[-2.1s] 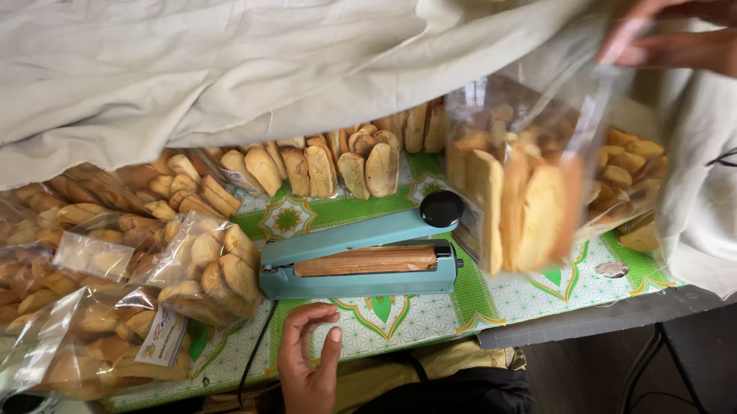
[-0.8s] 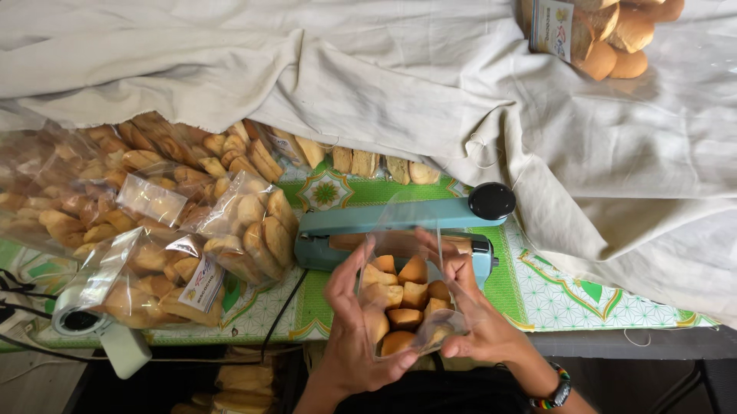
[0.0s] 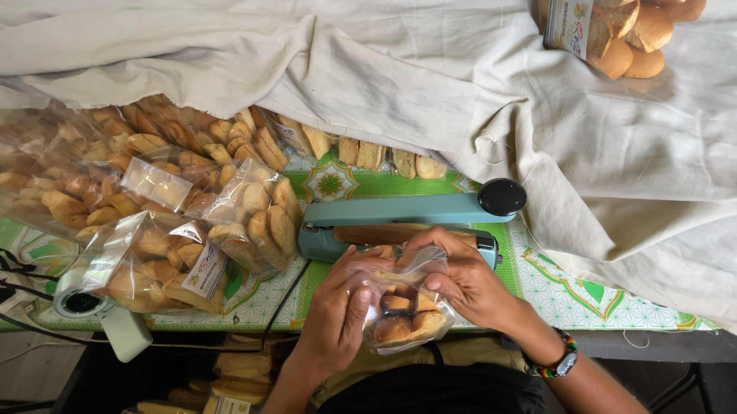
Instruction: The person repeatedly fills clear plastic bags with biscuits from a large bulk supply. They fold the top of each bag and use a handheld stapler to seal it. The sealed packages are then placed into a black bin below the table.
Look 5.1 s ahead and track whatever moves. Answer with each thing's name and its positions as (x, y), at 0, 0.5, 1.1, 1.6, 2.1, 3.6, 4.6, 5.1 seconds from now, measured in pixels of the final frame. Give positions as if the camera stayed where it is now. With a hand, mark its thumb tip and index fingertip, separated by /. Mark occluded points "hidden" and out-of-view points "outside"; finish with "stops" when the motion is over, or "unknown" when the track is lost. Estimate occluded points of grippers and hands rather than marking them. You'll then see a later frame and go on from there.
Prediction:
clear bag of biscuits with Biscocho label: (403, 305) (416, 333) (426, 305) (424, 306) (421, 305) (446, 359) (433, 303) (415, 296)
left hand: (368, 286)/(386, 282) (386, 340)/(410, 336) (402, 294)/(409, 288) (395, 284)/(408, 285) (409, 299)/(412, 290) (372, 321)/(387, 255) (388, 277)/(438, 271) (375, 280)/(414, 274)
right hand: (425, 288)/(413, 283) (479, 328)/(457, 310) (456, 294)/(444, 287) (446, 286)/(437, 282) (439, 299)/(457, 284) (451, 311)/(444, 303) (457, 242)/(443, 235) (436, 187)/(449, 187)

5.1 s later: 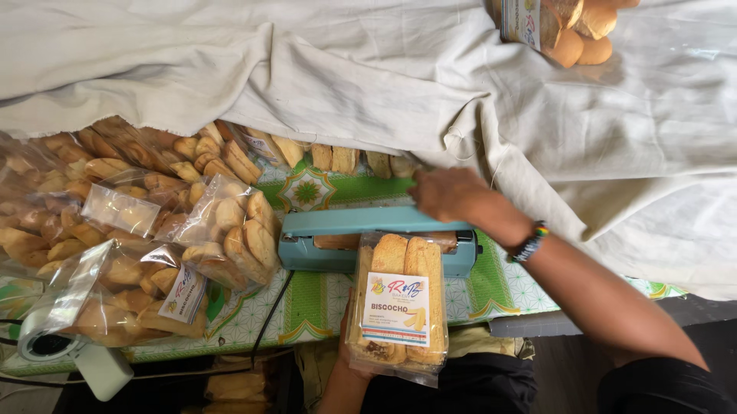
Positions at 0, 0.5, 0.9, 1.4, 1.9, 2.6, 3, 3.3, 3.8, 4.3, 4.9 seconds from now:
clear bag of biscuits with Biscocho label: (397, 306) (394, 304) (396, 306) (397, 305) (394, 306) (393, 308) (394, 308) (393, 309) (395, 356) (374, 325) (381, 332)
left hand: (356, 293)/(395, 283) (348, 287)/(396, 277) (350, 290)/(394, 278) (352, 291)/(394, 281) (351, 290)/(391, 279) (349, 293)/(390, 285) (351, 294)/(393, 286) (350, 295)/(394, 287) (341, 358)/(369, 291) (359, 321)/(359, 313) (395, 355)/(321, 277)
right hand: (409, 195)/(421, 194) (384, 216)/(383, 218) (387, 220)/(388, 222) (394, 224)/(382, 216) (387, 224)/(380, 220) (386, 221)/(385, 217) (387, 221)/(385, 216) (378, 201)/(388, 196) (395, 292)/(386, 283) (385, 319)/(379, 309) (381, 324)/(375, 287)

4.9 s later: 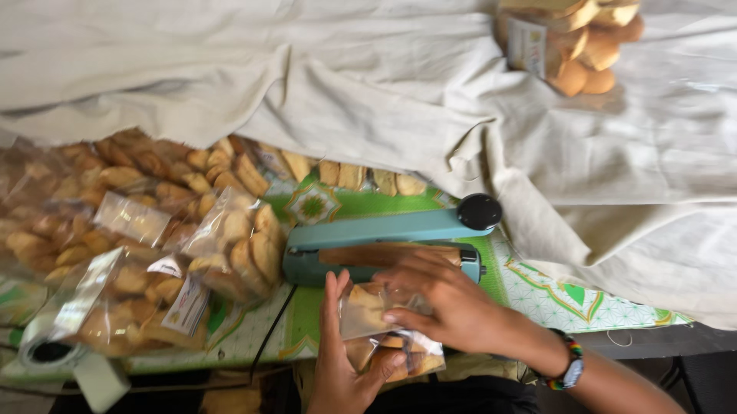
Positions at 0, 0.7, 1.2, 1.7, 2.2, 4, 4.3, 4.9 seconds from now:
clear bag of biscuits with Biscocho label: (389, 330) (399, 333) (393, 346) outside outside hidden hidden hidden
clear bag of biscuits with Biscocho label: (35, 238) (35, 238) (35, 238) (35, 238) (35, 238) (198, 262) (399, 317) (383, 306)
left hand: (403, 354)/(331, 275) (408, 349)/(338, 271) (391, 350)/(379, 295) outside outside outside (326, 220)/(334, 220) (430, 377)/(312, 318)
right hand: (390, 322)/(385, 286) (388, 318)/(399, 317) (394, 320)/(402, 307) (431, 332)/(413, 311) (425, 348)/(416, 325) (384, 372)/(357, 287) (434, 397)/(409, 363) (383, 369)/(399, 314)

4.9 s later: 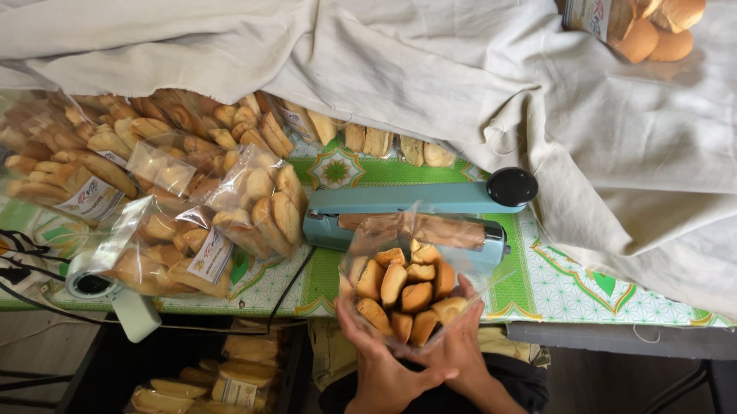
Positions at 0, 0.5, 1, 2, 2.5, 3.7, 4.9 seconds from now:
clear bag of biscuits with Biscocho label: (405, 287) (398, 284) (402, 303) (401, 312) (424, 309) (424, 305) (420, 303)
left hand: (450, 362)/(335, 296) (411, 327)/(350, 268) (388, 320)/(387, 307) (357, 295)/(385, 295) (375, 276)/(413, 290) (415, 298)/(415, 289) (411, 293)/(385, 274)
right hand: (402, 348)/(421, 297) (445, 337)/(411, 247) (428, 288)/(410, 290) (438, 306)/(424, 300) (466, 324)/(463, 303) (445, 297)/(438, 289) (428, 294)/(433, 270)

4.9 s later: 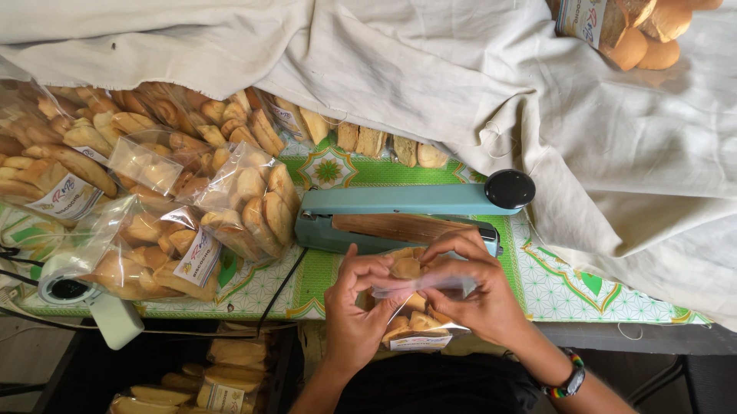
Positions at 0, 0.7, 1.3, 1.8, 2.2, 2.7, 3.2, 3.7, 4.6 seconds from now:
clear bag of biscuits with Biscocho label: (417, 301) (448, 337) (437, 287) (438, 288) (425, 288) stops
left hand: (408, 291)/(383, 272) (378, 310)/(428, 293) (383, 258)/(422, 250) (383, 257)/(425, 255) (371, 259)/(409, 253) (370, 253)/(411, 249) stops
right hand: (425, 292)/(432, 268) (447, 266)/(442, 260) (447, 222)/(440, 215) (461, 206)/(449, 196) (432, 186)/(435, 175) (417, 197)/(415, 200) (412, 198)/(420, 201) (409, 194)/(421, 191) (411, 197)/(419, 193)

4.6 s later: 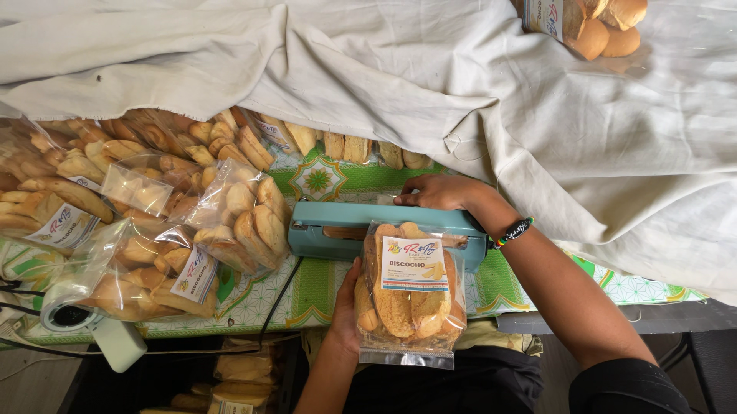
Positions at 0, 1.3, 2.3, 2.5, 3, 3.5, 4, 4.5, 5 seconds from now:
clear bag of biscuits with Biscocho label: (410, 291) (409, 333) (400, 303) (413, 308) (408, 311) (406, 319) (385, 307) (87, 316) outside
left hand: (357, 261)/(396, 255) (362, 332)/(390, 270) (411, 316)/(349, 245) (427, 309)/(354, 238) (418, 310)/(347, 240) (414, 313)/(389, 269) (357, 294)/(356, 266) (99, 373)/(94, 336) outside
right hand: (396, 203)/(406, 199) (415, 269)/(405, 254) (421, 285)/(422, 263) (403, 274)/(400, 254) (406, 289)/(409, 290) (405, 285)/(413, 273) (411, 318)/(407, 269) (443, 298)/(431, 259) (405, 313)/(390, 276)

